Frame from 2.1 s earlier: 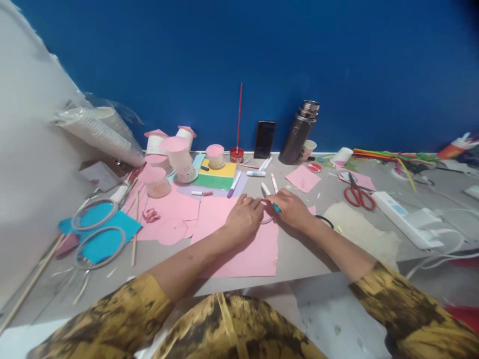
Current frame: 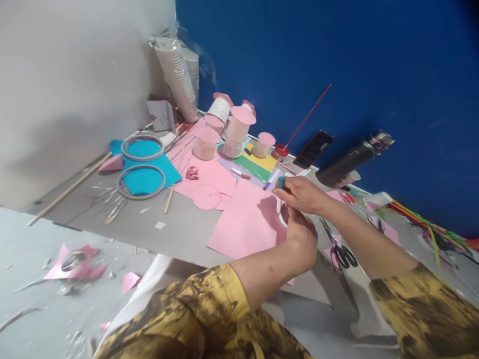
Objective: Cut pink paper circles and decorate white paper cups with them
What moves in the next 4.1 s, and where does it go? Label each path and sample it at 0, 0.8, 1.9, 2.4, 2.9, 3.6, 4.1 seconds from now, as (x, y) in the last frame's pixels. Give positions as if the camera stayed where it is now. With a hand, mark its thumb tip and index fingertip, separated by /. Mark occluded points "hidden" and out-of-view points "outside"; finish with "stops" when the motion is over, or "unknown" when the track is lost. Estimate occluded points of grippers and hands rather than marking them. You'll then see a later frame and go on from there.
grey ring hoop: hidden (285, 214) hidden (276, 202) (247, 197) (207, 191) (207, 191)
white pen with teal cap: (280, 192) (297, 185) (364, 222) (370, 243) (341, 212) stops
black-handled scissors: (338, 249) (338, 249) (338, 249) (338, 249) (338, 249) (342, 243) (335, 264)
right hand: (275, 190)/(282, 196) (299, 173)/(299, 182) (379, 219)/(364, 222) (372, 247)/(367, 240) (344, 222)/(340, 217) (348, 250)/(344, 253) (324, 269)/(322, 273)

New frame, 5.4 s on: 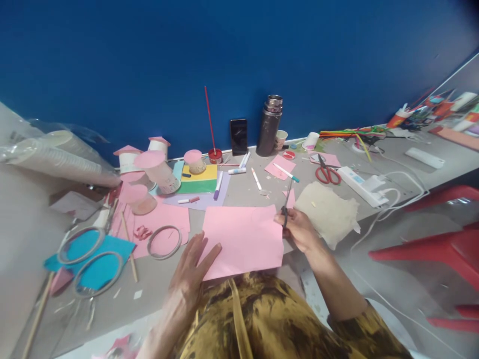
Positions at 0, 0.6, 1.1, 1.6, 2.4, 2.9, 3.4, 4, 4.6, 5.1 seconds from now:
large pink paper sheet: (242, 240) (238, 228) (235, 194) (199, 217) (199, 221) (198, 224) (198, 224) (196, 224) (193, 226) (191, 225)
black-handled scissors: (286, 210) (291, 194) (293, 180) (249, 202) (247, 228) (244, 229) (244, 227) (244, 227) (243, 227) (242, 230)
left hand: (216, 271)/(219, 248) (194, 246)/(200, 252) unknown
right hand: (272, 217)/(278, 218) (270, 197)/(278, 193) (262, 186)/(274, 179) (235, 209)/(244, 206) (246, 232)/(241, 249) (242, 232)/(239, 248) stops

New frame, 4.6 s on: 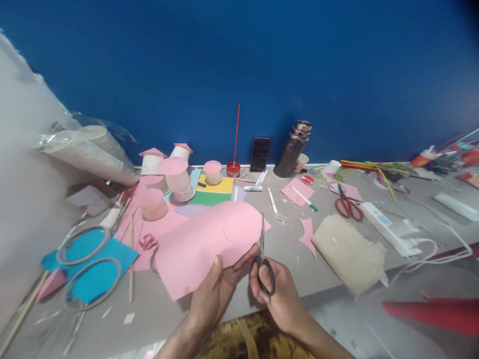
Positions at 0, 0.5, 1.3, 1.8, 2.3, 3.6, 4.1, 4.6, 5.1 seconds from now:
large pink paper sheet: (207, 246) (205, 244) (200, 244) (198, 246) (197, 247) (195, 244) (191, 245) stops
black-handled scissors: (263, 258) (261, 263) (259, 268) (252, 278) (251, 278) (249, 279) (248, 281) (247, 283) (245, 289)
left hand: (222, 252)/(256, 251) (217, 252)/(251, 260) (212, 258)/(236, 265) unknown
right hand: (261, 265)/(253, 281) (261, 269)/(253, 286) (257, 276)/(255, 295) (248, 286)/(251, 307) (246, 284)/(247, 305) (244, 285)/(245, 306) (244, 289)/(247, 310) (242, 293)/(247, 313) (242, 298)/(247, 318)

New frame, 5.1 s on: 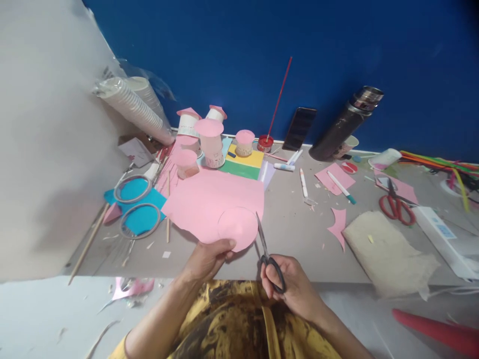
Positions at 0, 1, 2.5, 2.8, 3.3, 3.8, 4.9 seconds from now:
large pink paper sheet: (218, 208) (218, 210) (219, 212) (221, 212) (223, 211) (230, 213) (241, 217)
black-handled scissors: (268, 257) (265, 257) (262, 264) (262, 265) (261, 266) (262, 268) (262, 271)
left hand: (239, 241)/(235, 236) (231, 231)/(226, 220) (227, 233)/(221, 214) (228, 232)/(224, 215) (227, 234)/(226, 214) (229, 237)/(231, 214) (228, 244)/(231, 219)
right hand: (266, 264)/(265, 282) (262, 266)/(262, 282) (258, 274)/(260, 290) (258, 274)/(260, 292) (258, 277)/(262, 294) (258, 279)/(262, 295) (259, 285)/(262, 296)

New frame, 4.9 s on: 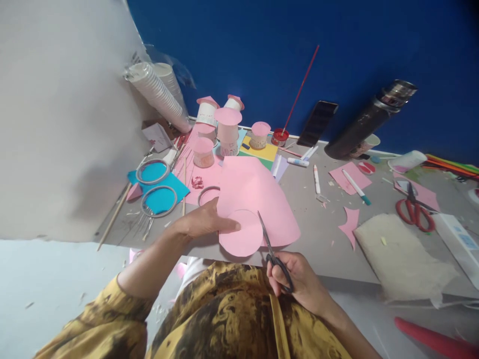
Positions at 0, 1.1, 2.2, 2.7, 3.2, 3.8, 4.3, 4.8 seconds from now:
large pink paper sheet: (254, 204) (261, 208) (264, 213) (267, 209) (266, 214) (267, 207) (272, 195) (270, 188)
black-handled scissors: (272, 256) (272, 259) (275, 260) (272, 251) (272, 252) (275, 243) (287, 237) (288, 235)
left hand: (242, 227)/(243, 207) (240, 231)/(246, 217) (241, 231)/(248, 221) (250, 221)/(246, 216) (250, 222)/(249, 220) (246, 193)/(243, 204) (263, 179)/(257, 186) (259, 179)/(255, 188)
right hand: (271, 267)/(271, 280) (270, 268)/(272, 283) (276, 268)/(276, 285) (268, 259)/(272, 277) (270, 258)/(272, 277) (264, 256)/(271, 264) (294, 247)/(275, 261) (291, 246)/(275, 257)

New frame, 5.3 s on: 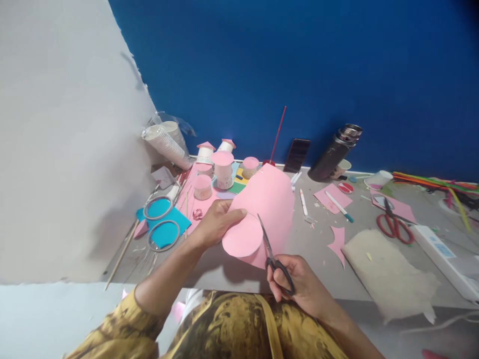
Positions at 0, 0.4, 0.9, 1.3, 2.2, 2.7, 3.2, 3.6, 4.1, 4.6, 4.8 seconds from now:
large pink paper sheet: (262, 216) (257, 219) (256, 225) (253, 234) (260, 234) (263, 236) (265, 237) (263, 241) (262, 242) (263, 244) (262, 246)
left hand: (251, 213)/(246, 218) (253, 215)/(247, 220) (251, 215)/(244, 222) (251, 219)/(243, 228) (247, 227)/(241, 234) (245, 229)/(242, 234) (246, 235)/(241, 238) (246, 235)/(244, 238) (247, 238)/(242, 241) (248, 240)/(243, 243) (247, 243)/(242, 245)
right hand: (273, 269)/(271, 285) (268, 270)/(271, 283) (268, 271)/(273, 286) (267, 273)/(272, 288) (267, 265)/(270, 283) (266, 268)/(271, 284) (268, 270)/(274, 286) (268, 271)/(273, 287) (269, 273)/(275, 289) (269, 274)/(276, 292) (270, 279)/(275, 293)

